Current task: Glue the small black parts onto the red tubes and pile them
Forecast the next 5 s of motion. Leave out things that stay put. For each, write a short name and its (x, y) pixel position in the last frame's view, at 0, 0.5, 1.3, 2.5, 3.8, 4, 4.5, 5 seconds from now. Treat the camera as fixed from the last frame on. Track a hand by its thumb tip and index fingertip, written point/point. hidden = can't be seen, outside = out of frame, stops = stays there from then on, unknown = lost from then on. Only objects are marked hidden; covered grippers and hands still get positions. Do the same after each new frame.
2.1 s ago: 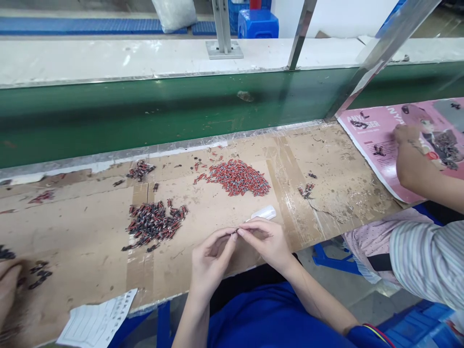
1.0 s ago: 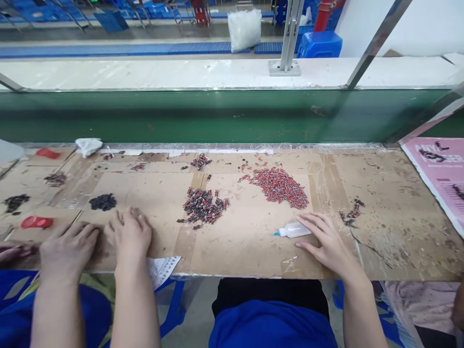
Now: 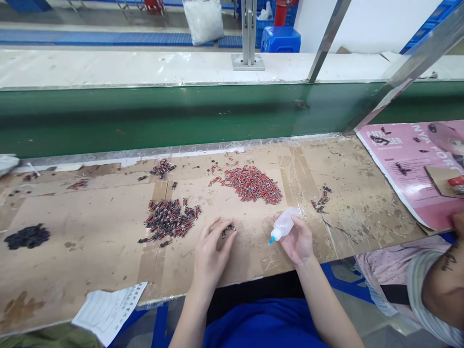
small glue bottle with blue tip: (283, 225) (275, 219) (264, 222) (269, 220) (274, 231) stops
left hand: (233, 232)/(232, 222) (236, 231)/(234, 228) (235, 230)/(238, 227) (235, 229)/(236, 231) (233, 234)/(234, 232) (233, 236)/(234, 232) (235, 231)/(237, 226) (239, 231)/(239, 227)
right hand: (289, 213)/(280, 215) (274, 215)/(273, 221) (259, 220)/(260, 222) (263, 219)/(263, 223) (256, 194)/(259, 195) (255, 194)/(256, 198) (244, 219)/(248, 219) (240, 221)/(238, 221)

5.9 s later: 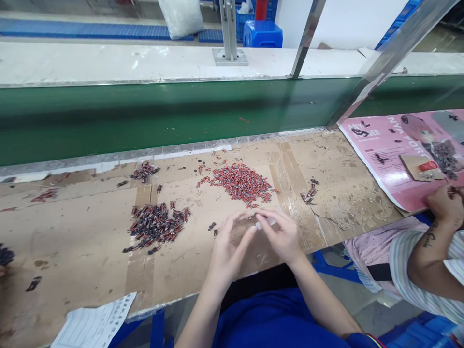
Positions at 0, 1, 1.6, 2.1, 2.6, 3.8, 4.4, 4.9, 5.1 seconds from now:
small glue bottle with blue tip: (265, 222) (269, 220) (250, 214) (247, 215) (249, 215) (279, 225) stops
small red tube: hidden hidden hidden hidden hidden hidden (239, 214) (231, 222) (231, 222)
left hand: (251, 225)/(248, 212) (221, 227)/(226, 225) (220, 226)/(223, 220) (221, 224)/(225, 225) (221, 225)/(225, 224) (217, 225)/(217, 221) (226, 227)/(227, 220) (227, 229)/(229, 223) (228, 229)/(230, 224)
right hand: (259, 216)/(253, 212) (267, 217)/(265, 214) (247, 210)/(248, 215) (243, 213)/(244, 216) (245, 212)/(244, 215) (264, 200)/(261, 201) (242, 213)/(235, 216) (231, 223)/(226, 224) (231, 223)/(226, 225)

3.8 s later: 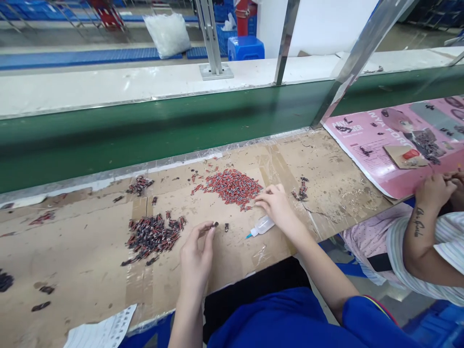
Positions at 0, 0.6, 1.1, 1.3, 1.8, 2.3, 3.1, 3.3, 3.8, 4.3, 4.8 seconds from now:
small glue bottle with blue tip: (263, 225) (263, 225) (263, 225) (263, 225) (263, 225) (267, 227) (250, 218) (248, 218) (249, 216) (248, 217) (251, 221)
small black part: (215, 224) (221, 224) (221, 226) (223, 226) (241, 222) hidden hidden hidden hidden hidden hidden
small black part: (226, 227) (226, 227) hidden hidden hidden (228, 227) (227, 226) (227, 226) (228, 226) (227, 226) (215, 226)
small red tube: hidden (231, 216) (225, 224) (225, 225) (243, 221) hidden hidden hidden hidden hidden hidden
left hand: (212, 228)/(212, 225) (220, 229)/(222, 223) (221, 231)/(223, 225) (222, 231)/(225, 226) (240, 228)/(239, 216) (227, 229)/(227, 229) (223, 227)/(226, 226) (223, 227)/(226, 227) (222, 228)/(225, 227) (223, 228)/(226, 228) (208, 227)/(212, 226)
right hand: (257, 201)/(255, 203) (234, 214)/(228, 218) (225, 225)/(220, 227) (225, 225)/(220, 227) (245, 221)/(240, 222) (268, 236)/(263, 219) (244, 216)/(245, 220) (243, 215)/(244, 220) (246, 214)/(245, 220) (244, 215)/(245, 221) (247, 223)/(251, 210)

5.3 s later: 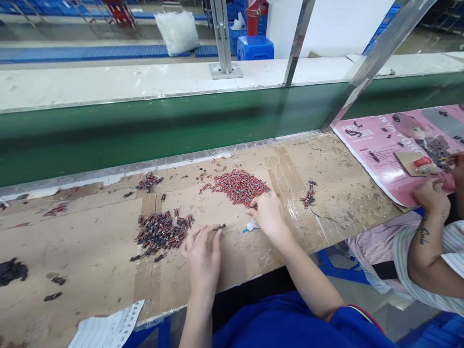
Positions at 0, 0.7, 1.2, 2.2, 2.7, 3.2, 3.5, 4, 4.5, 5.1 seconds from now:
small glue bottle with blue tip: (253, 225) (253, 225) (253, 225) (253, 225) (253, 225) (262, 219) (259, 219) stops
small black part: (222, 226) (226, 227) (231, 232) (249, 221) hidden hidden hidden hidden hidden hidden
small black part: (218, 236) (218, 236) (218, 236) (218, 236) (218, 236) (231, 230) stops
small red tube: hidden (231, 224) (233, 231) (251, 220) hidden hidden hidden hidden hidden hidden
left hand: (217, 229)/(219, 228) (223, 233)/(226, 228) (233, 236)/(232, 234) (252, 227)/(249, 218) (206, 237)/(207, 229) (225, 234)/(229, 232) (229, 232)/(231, 235) stops
right hand: (245, 208)/(248, 210) (240, 217)/(228, 228) (238, 235)/(229, 238) (253, 223)/(248, 221) (267, 222)/(265, 206) (261, 219)/(260, 218) (255, 215)/(257, 220) stops

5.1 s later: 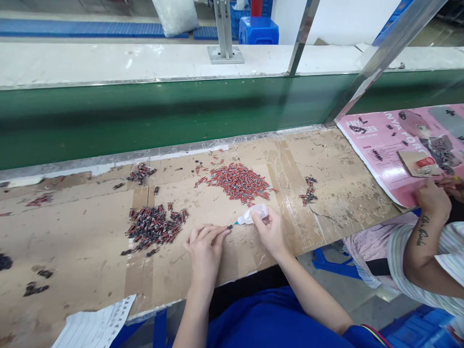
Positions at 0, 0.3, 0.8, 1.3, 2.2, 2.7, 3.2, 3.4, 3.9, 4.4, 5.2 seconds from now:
small glue bottle with blue tip: (253, 215) (257, 212) (233, 225) (233, 225) (233, 225) (233, 225) (233, 225) (233, 225) (233, 225) (233, 225) (269, 206)
small black part: (230, 227) (226, 227) (198, 230) (218, 224) (232, 227) (233, 226) (235, 225) (235, 225) (308, 179) hidden hidden
small red tube: hidden hidden hidden (256, 203) (235, 223) (235, 224) (237, 223) (237, 223) (309, 180) hidden hidden
left hand: (224, 227)/(227, 231) (219, 227)/(222, 231) (196, 233)/(193, 231) (214, 228)/(215, 224) (227, 231)/(233, 226) (230, 230)/(231, 225) (233, 228)/(232, 224) (236, 225)/(237, 222) (110, 238)/(81, 236) (63, 252)/(50, 274) (218, 227)/(218, 223)
right hand: (250, 211)/(254, 218) (256, 211)/(256, 210) (254, 206)/(252, 202) (259, 202)/(256, 206) (237, 225)/(233, 221) (236, 226)/(231, 224) (238, 225)/(234, 220) (236, 226)/(235, 219) (307, 186)/(306, 180) (242, 221)/(239, 206) (270, 207)/(271, 210)

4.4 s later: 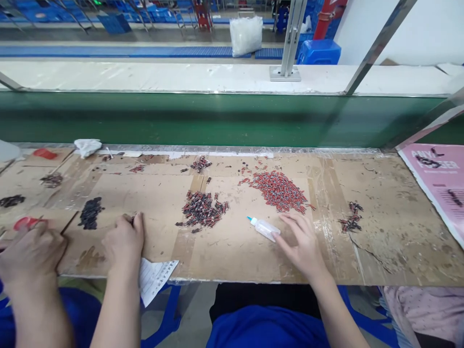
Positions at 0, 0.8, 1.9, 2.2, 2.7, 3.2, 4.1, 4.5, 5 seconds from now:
small glue bottle with blue tip: (265, 229) (308, 225) (310, 229) (294, 230) (287, 229) (290, 229) (290, 235) (290, 240) (290, 240)
small black part: hidden (250, 225) (265, 227) (259, 230) (260, 230) (261, 230) (251, 224) (249, 229) (255, 232)
left hand: (141, 212)/(131, 225) (252, 229)/(251, 226) (262, 228)/(265, 230) (255, 231)/(255, 229) (257, 230)/(257, 228) (257, 230)/(257, 229) (248, 226)/(253, 224) (246, 230)/(249, 230) (253, 235)/(253, 232)
right hand: (276, 231)/(276, 216) (309, 226)/(307, 229) (308, 225)/(302, 225) (291, 225)/(288, 232) (283, 225)/(280, 229) (286, 225)/(283, 229) (284, 234)/(283, 231) (293, 219)/(287, 218) (282, 219)/(280, 221)

